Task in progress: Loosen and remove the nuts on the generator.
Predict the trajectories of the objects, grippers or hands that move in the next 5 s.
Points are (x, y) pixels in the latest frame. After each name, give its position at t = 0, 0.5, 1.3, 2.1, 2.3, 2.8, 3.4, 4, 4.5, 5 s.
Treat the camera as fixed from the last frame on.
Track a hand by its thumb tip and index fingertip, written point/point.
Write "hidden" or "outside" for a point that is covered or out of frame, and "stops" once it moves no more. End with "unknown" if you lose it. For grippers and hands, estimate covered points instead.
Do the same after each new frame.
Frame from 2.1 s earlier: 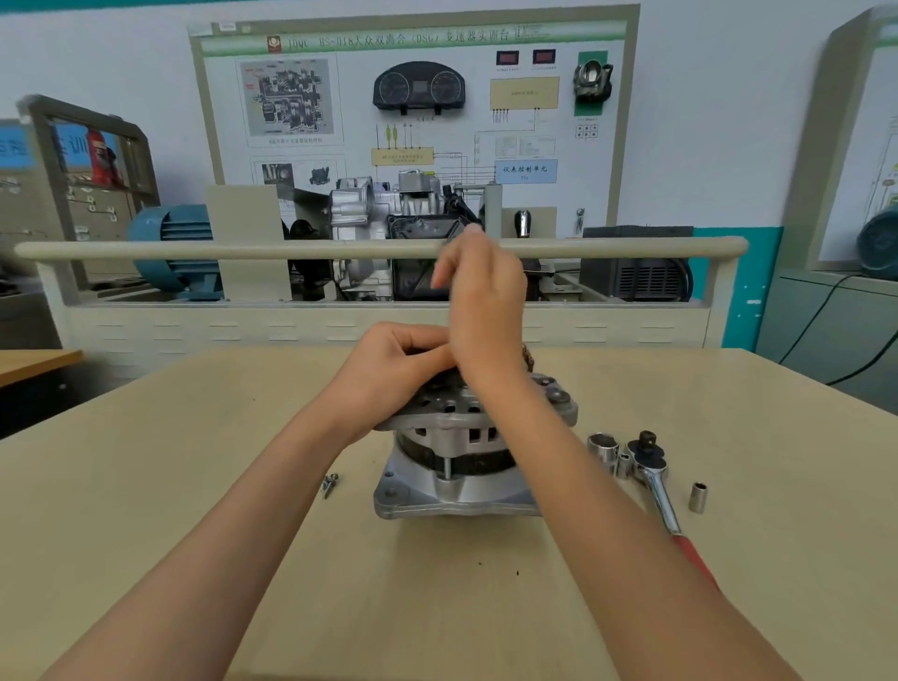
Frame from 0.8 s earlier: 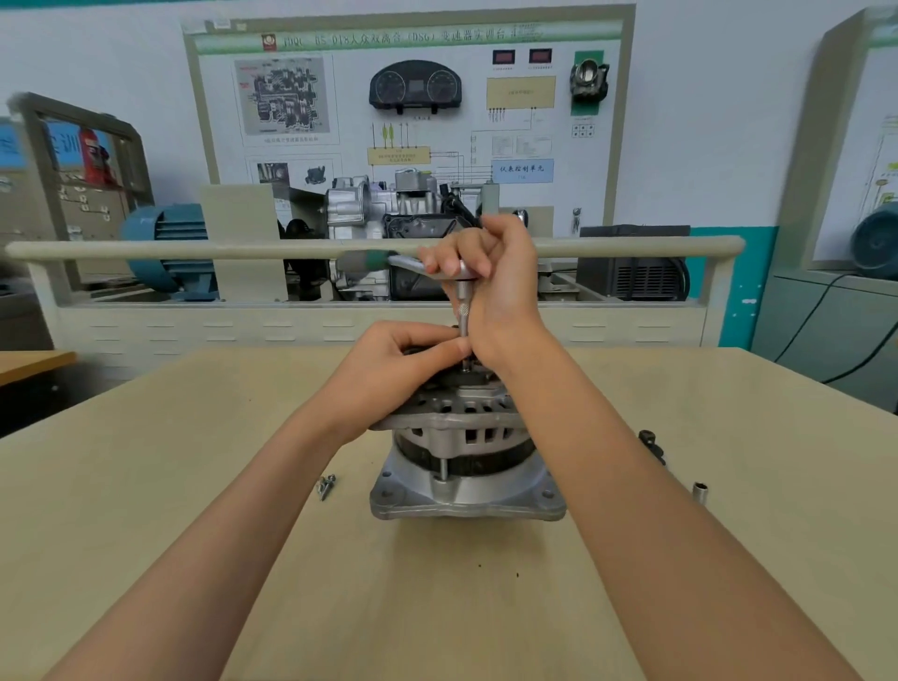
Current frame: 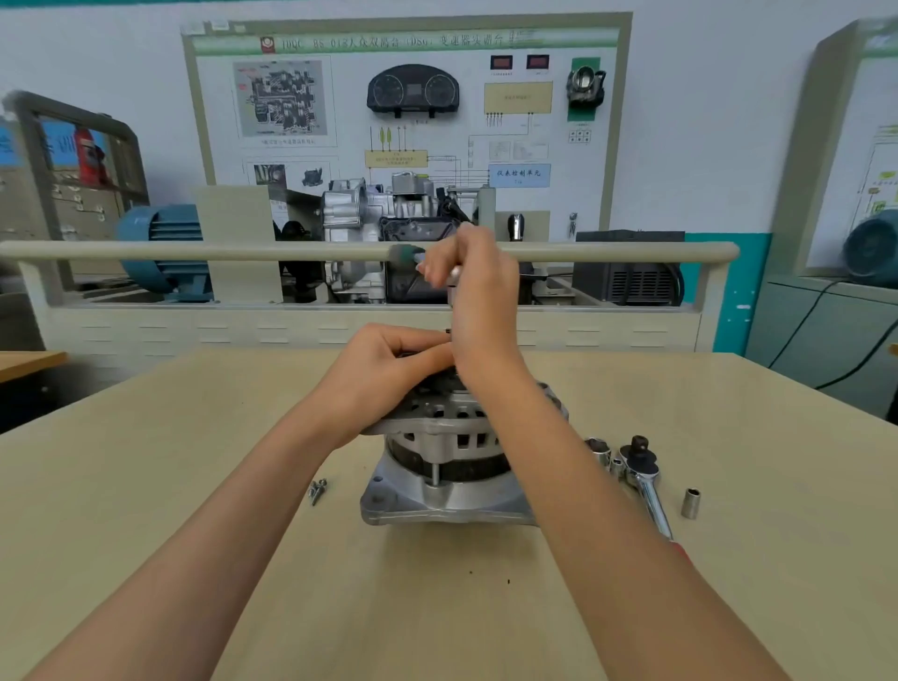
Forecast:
ratchet wrench with green and grey handle: (420, 260) (419, 261) (421, 259) (499, 259) (518, 258) (526, 259) (522, 256) (547, 276) (496, 247) (405, 263)
left hand: (456, 353)/(481, 359) (463, 345)/(490, 352) (459, 343)/(482, 344) (440, 358)/(462, 377) (425, 360)/(449, 379) (424, 354)/(445, 362) (420, 357)/(444, 365) (427, 356)/(446, 365) (426, 362)/(454, 377) (461, 349)/(487, 352)
right hand: (453, 229)/(431, 279) (443, 228)/(448, 272) (460, 228)/(454, 268) (438, 232)/(419, 286) (416, 251)/(409, 290) (417, 264)/(420, 284) (413, 267)/(417, 286) (414, 269)/(430, 283) (420, 256)/(413, 291) (453, 227)/(444, 269)

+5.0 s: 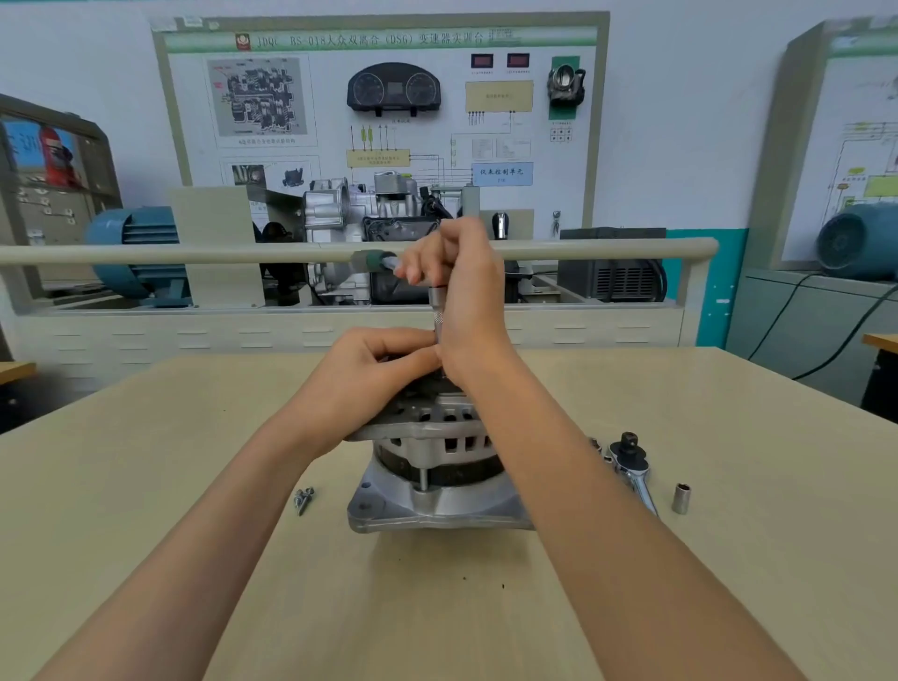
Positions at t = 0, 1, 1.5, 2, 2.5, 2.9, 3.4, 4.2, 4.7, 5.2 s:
ratchet wrench with green and grey handle: (390, 263) (485, 270) (533, 274) (512, 263) (492, 252) (476, 244) (385, 269) (376, 268) (453, 265) (524, 261)
silver metal generator: (442, 451) (443, 455) (447, 451) (451, 452) (451, 451) (437, 453) (447, 450) (448, 451) (449, 452) (425, 460)
left hand: (449, 350)/(476, 352) (420, 365)/(437, 401) (438, 356)/(470, 375) (439, 355)/(469, 373) (450, 350)/(480, 361) (424, 356)/(448, 360) (451, 344)/(477, 344) (452, 345)/(478, 347) (439, 356)/(465, 371) (412, 349)/(425, 340)
right hand: (438, 225)/(430, 268) (428, 236)/(405, 278) (430, 256)/(430, 281) (424, 249)/(420, 288) (438, 223)/(440, 277) (406, 261)/(402, 291) (429, 226)/(440, 253) (442, 223)/(432, 264) (423, 223)/(417, 277) (387, 285)/(409, 282)

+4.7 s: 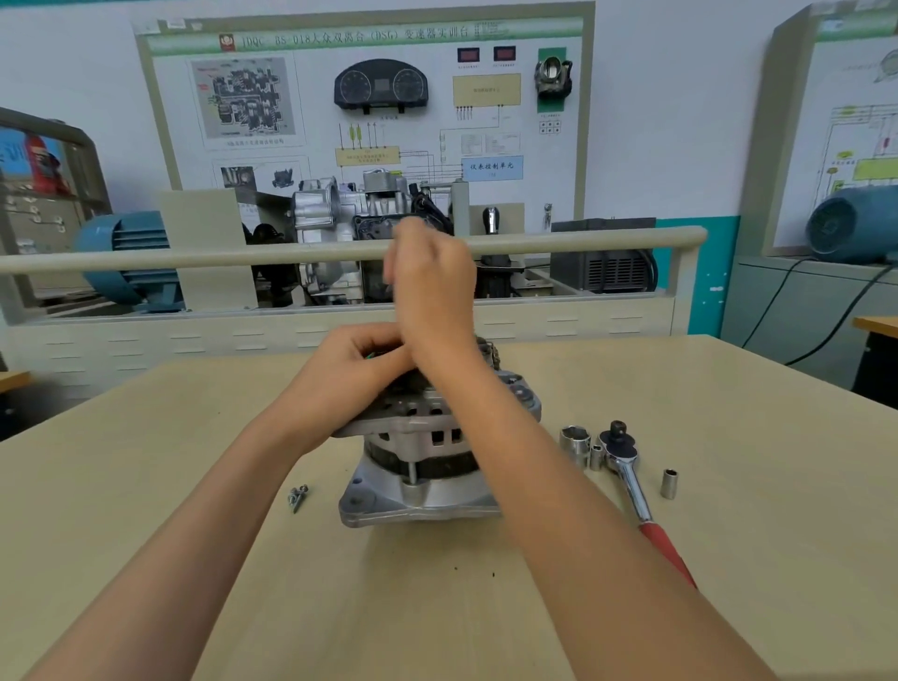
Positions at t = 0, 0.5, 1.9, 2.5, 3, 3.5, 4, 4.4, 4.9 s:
ratchet wrench with green and grey handle: (434, 261) (504, 255) hidden (340, 276) (492, 256) (419, 264) (350, 272) (530, 279) (501, 275)
silver metal generator: (435, 445) (413, 454) (436, 446) (436, 444) (434, 446) (437, 447) (436, 444) (435, 447) (439, 439)
left hand: (424, 351)/(447, 365) (398, 345)/(409, 336) (422, 349)/(442, 365) (438, 337)/(458, 338) (411, 356)/(434, 375) (418, 355)/(443, 366) (439, 340)/(459, 336) (409, 356)/(431, 367) (443, 355)/(446, 360)
right hand: (402, 221)/(397, 274) (370, 283)/(392, 279) (400, 235)/(390, 275) (440, 200)/(450, 258) (388, 246)/(385, 279) (404, 236)/(387, 279) (441, 208)/(453, 261) (408, 285)/(421, 270) (494, 281)/(490, 246)

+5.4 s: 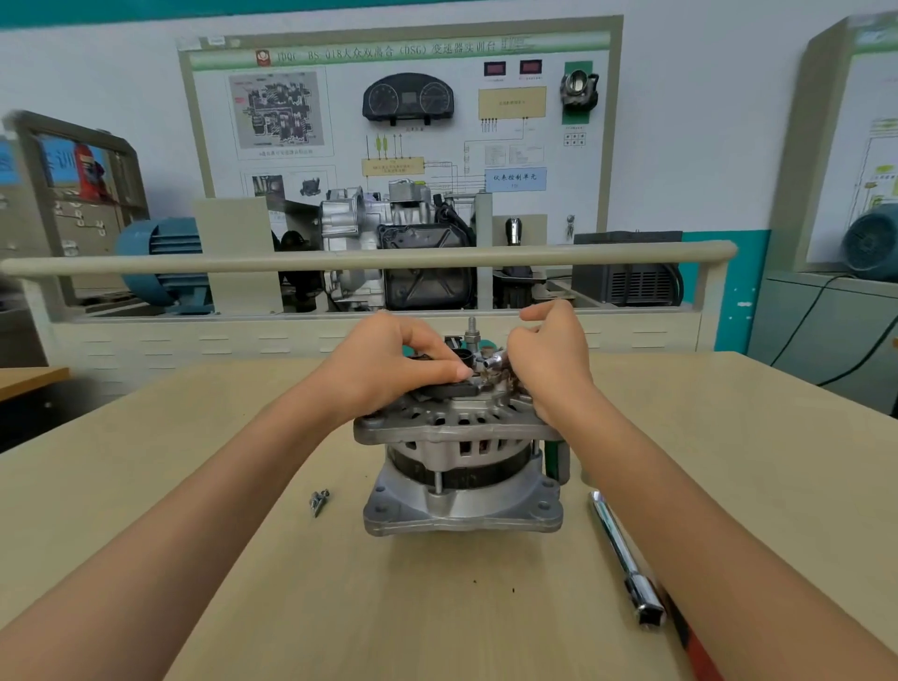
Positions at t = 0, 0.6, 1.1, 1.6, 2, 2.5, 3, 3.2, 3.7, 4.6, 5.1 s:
ratchet wrench with green and grey handle: (533, 327) (529, 330) (529, 331) (530, 331) (531, 331) (530, 330) (488, 339) (552, 315) (536, 284) (515, 262) (502, 259)
left hand: (472, 368)/(468, 370) (470, 371)/(465, 372) (469, 361)/(438, 367) (468, 364)/(443, 361) (470, 363)/(459, 370) (475, 361)/(450, 373) (470, 351)/(450, 374) (441, 350)/(461, 357) (457, 339)/(481, 351) (456, 352)/(482, 344) (453, 354)/(478, 348)
right hand: (520, 335)/(522, 311) (517, 334)/(519, 312) (519, 328)/(523, 307) (521, 330)/(522, 306) (519, 329)/(521, 307) (519, 334)/(522, 307) (515, 290)/(514, 255) (484, 284)/(472, 249) (470, 282)/(454, 247) (452, 291)/(422, 253) (437, 296)/(406, 259)

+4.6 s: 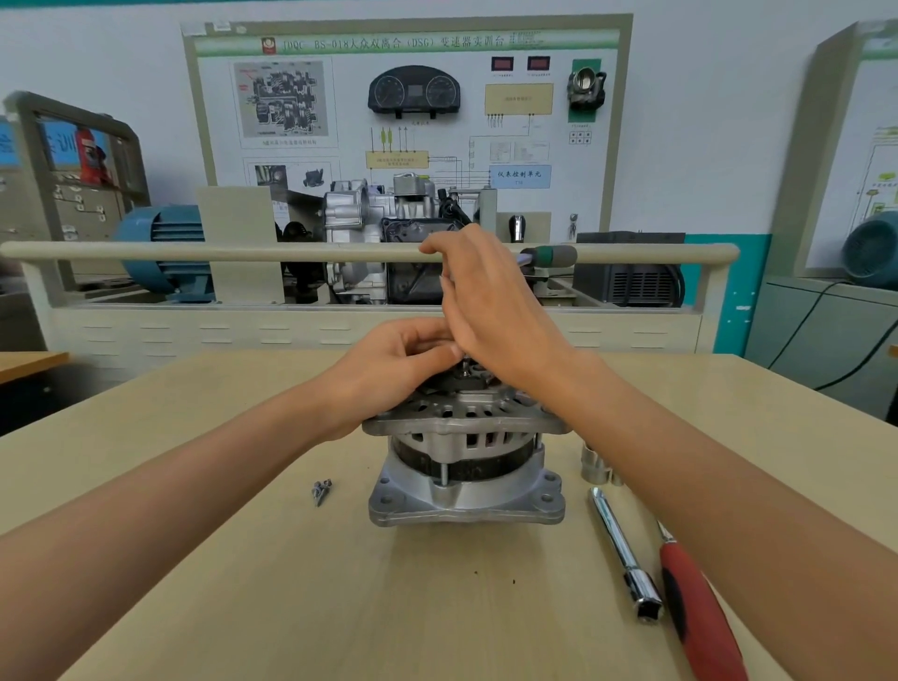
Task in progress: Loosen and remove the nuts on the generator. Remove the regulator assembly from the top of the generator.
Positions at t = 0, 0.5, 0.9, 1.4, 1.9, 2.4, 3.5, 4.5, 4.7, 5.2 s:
ratchet wrench with green and grey handle: (525, 258) (512, 255) (542, 264) (471, 279) (428, 266) (526, 263) (474, 280) (525, 248) (562, 274) (544, 288)
left hand: (464, 346)/(490, 339) (461, 349)/(486, 343) (462, 353)/(488, 349) (475, 354)/(494, 346) (476, 345)/(500, 343) (466, 345)/(476, 349) (466, 341)/(482, 341) (457, 359)/(460, 351) (479, 358)/(465, 347) (473, 364)/(472, 363)
right hand: (461, 286)/(433, 247) (446, 291)/(416, 252) (437, 276)/(413, 233) (452, 236)/(431, 267) (460, 216)/(442, 252) (425, 234)/(423, 257) (465, 242)/(449, 290) (417, 253)/(425, 270) (453, 249)/(459, 233) (525, 266)/(525, 268)

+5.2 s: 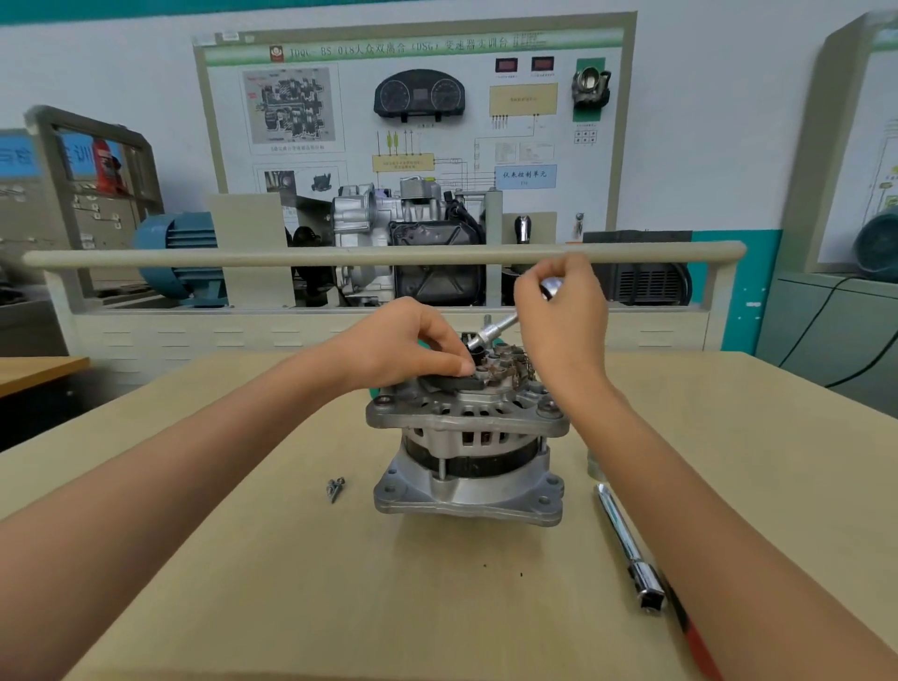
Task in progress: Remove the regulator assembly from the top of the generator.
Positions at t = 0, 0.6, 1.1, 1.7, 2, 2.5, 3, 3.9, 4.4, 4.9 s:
ratchet wrench with green and grey handle: (547, 291) (552, 316) (555, 319) stops
left hand: (479, 365)/(478, 365) (480, 366)/(455, 369) (481, 348)/(458, 356) (470, 356)/(456, 358) (474, 364)/(457, 363) (486, 352)/(451, 355) (475, 359)/(452, 358) (475, 347)/(457, 356) (456, 391)/(461, 356) (464, 388)/(486, 350)
right hand: (529, 270)/(529, 272) (532, 299)/(534, 299) (535, 301)/(538, 300) (534, 304)/(537, 306) stops

